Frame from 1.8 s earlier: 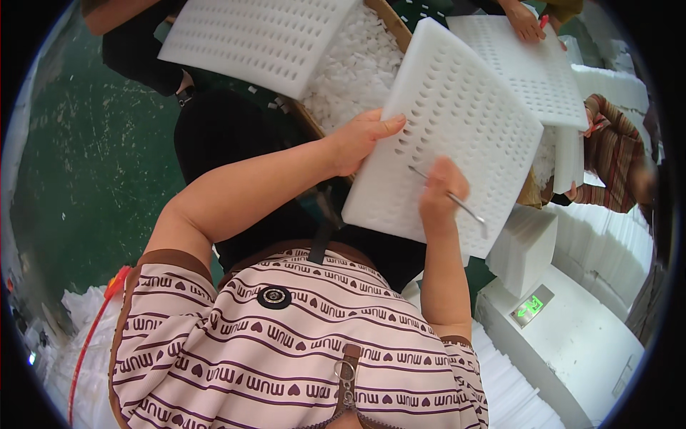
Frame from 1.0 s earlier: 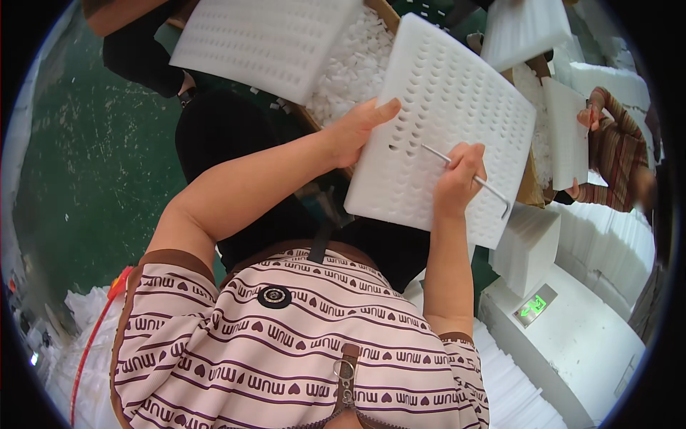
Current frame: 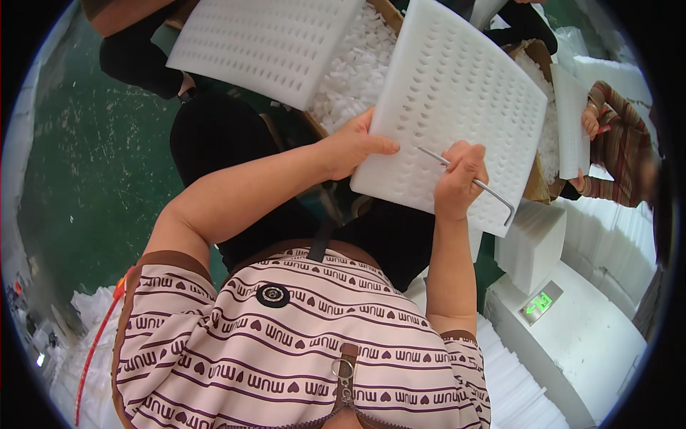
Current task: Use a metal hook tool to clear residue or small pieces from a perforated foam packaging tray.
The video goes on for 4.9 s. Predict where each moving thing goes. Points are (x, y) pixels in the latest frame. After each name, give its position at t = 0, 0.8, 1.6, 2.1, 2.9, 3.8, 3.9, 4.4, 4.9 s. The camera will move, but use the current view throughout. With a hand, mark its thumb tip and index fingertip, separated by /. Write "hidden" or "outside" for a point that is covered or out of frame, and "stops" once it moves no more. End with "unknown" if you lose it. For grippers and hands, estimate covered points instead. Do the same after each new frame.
metal hook tool: (468, 178) (465, 175) (474, 170) (472, 177) (442, 189) (444, 172) (470, 173) (483, 177) (485, 175)
left hand: (393, 153)/(404, 120) (396, 155)/(406, 118) (395, 155)/(406, 121) (399, 146)/(407, 120) (399, 138)/(410, 124) (398, 139)/(410, 124) (400, 135)/(411, 120) (394, 124)/(404, 118) (387, 134)/(397, 128)
right hand: (455, 145)/(442, 165) (444, 141)/(436, 157) (456, 142)/(447, 158) (462, 148)/(448, 166) (431, 153)/(424, 172) (422, 142)/(416, 159) (461, 145)/(448, 166) (498, 153)/(474, 172) (500, 152)/(473, 169)

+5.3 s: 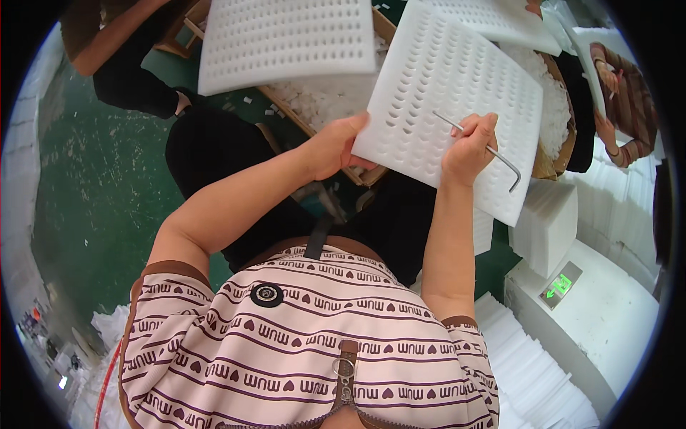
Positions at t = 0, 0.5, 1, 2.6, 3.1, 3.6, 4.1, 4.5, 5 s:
white perforated foam tray: (452, 109) (451, 108) (449, 103) (454, 105) (452, 105) (454, 105) (450, 96) (430, 141) (435, 155)
metal hook tool: (481, 144) (457, 165) (451, 157) (413, 171) (447, 175) (439, 167) (504, 172) (469, 210) (526, 132)
left hand: (376, 139)/(388, 128) (385, 147)/(392, 122) (389, 155)/(398, 118) (390, 130)/(397, 115) (385, 125)/(392, 118) (385, 124)/(390, 120) (370, 112)/(382, 106) (334, 82)/(348, 84) (350, 107)/(360, 106)
right hand: (491, 124)/(467, 146) (442, 133)/(430, 158) (447, 129)/(436, 156) (392, 128)/(396, 149) (436, 144)/(430, 168) (435, 137)/(421, 164) (517, 152)/(489, 166) (480, 184)/(456, 208) (523, 100)/(516, 107)

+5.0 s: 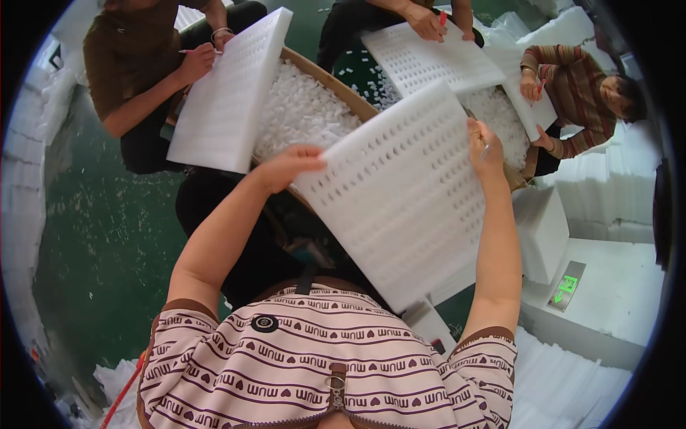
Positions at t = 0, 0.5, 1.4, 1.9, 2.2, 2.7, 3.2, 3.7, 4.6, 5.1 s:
white perforated foam tray: (402, 193) (409, 179) (372, 162) (363, 170) (364, 172) (365, 171) (364, 170) (364, 171) (359, 169) (357, 168)
metal hook tool: (483, 150) (436, 106) (393, 165) (382, 184) (391, 163) (381, 182) (385, 186) (381, 191) (396, 171) (392, 187)
left hand: (322, 166)/(332, 164) (352, 163)/(378, 150) (320, 169)/(327, 161) (314, 183)/(324, 170) (316, 188)/(324, 175) (315, 187)/(324, 174) (313, 187)/(323, 174) (313, 189)/(322, 173) (312, 184)/(323, 172) (308, 182)/(319, 169)
right hand: (472, 122)/(470, 131) (414, 86)/(418, 92) (369, 163)/(365, 163) (358, 177)/(358, 176) (360, 170)/(360, 169) (364, 168)/(363, 170) (368, 169)/(366, 170) (365, 178)/(366, 178) (377, 170)/(375, 175) (367, 186)/(367, 188)

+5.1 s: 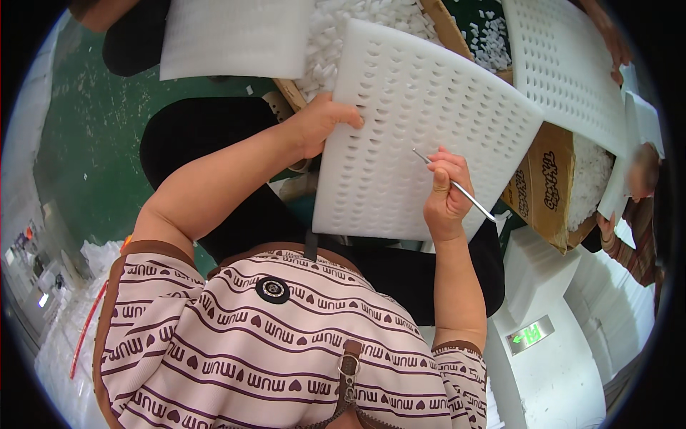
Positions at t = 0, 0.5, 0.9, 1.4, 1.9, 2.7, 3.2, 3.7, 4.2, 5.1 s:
white perforated foam tray: (423, 134) (422, 134) (424, 132) (422, 130) (421, 130) (417, 125) (412, 122) (414, 123) (420, 131) (433, 97)
metal hook tool: (454, 184) (442, 174) (446, 166) (461, 181) (443, 176) (459, 164) (450, 158) (450, 165) (502, 167) (538, 133)
left hand: (356, 124)/(375, 109) (360, 129)/(379, 110) (361, 129)/(380, 111) (358, 121)/(376, 103) (361, 121)/(378, 105) (357, 110)/(363, 97) (366, 116)/(370, 98) (366, 116)/(371, 96) (362, 96)/(377, 82) (349, 20)/outside
right hand: (426, 166)/(425, 167) (413, 157)/(414, 157) (425, 151)/(423, 153) (434, 162)/(428, 167) (415, 163)/(415, 164) (430, 151)/(426, 154) (416, 152)/(417, 155) (417, 155)/(416, 158) (481, 144)/(469, 138) (527, 137)/(515, 133)

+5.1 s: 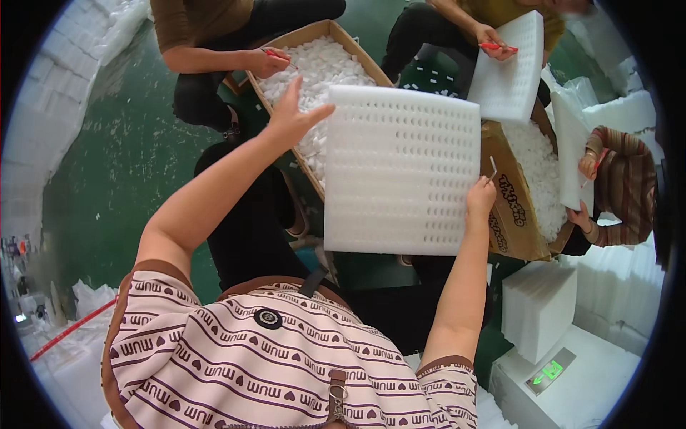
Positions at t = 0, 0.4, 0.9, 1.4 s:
white perforated foam tray: (402, 169) (385, 185) (382, 192) (383, 191)
metal hook tool: (492, 172) (475, 187) (437, 177) (422, 159)
left hand: (332, 108)/(309, 84) (350, 147)/(352, 146) (350, 162)/(356, 157) (355, 169)/(360, 159)
right hand: (483, 177)/(474, 181) (489, 184)/(485, 181) (424, 167)/(416, 168) (408, 158)/(402, 166)

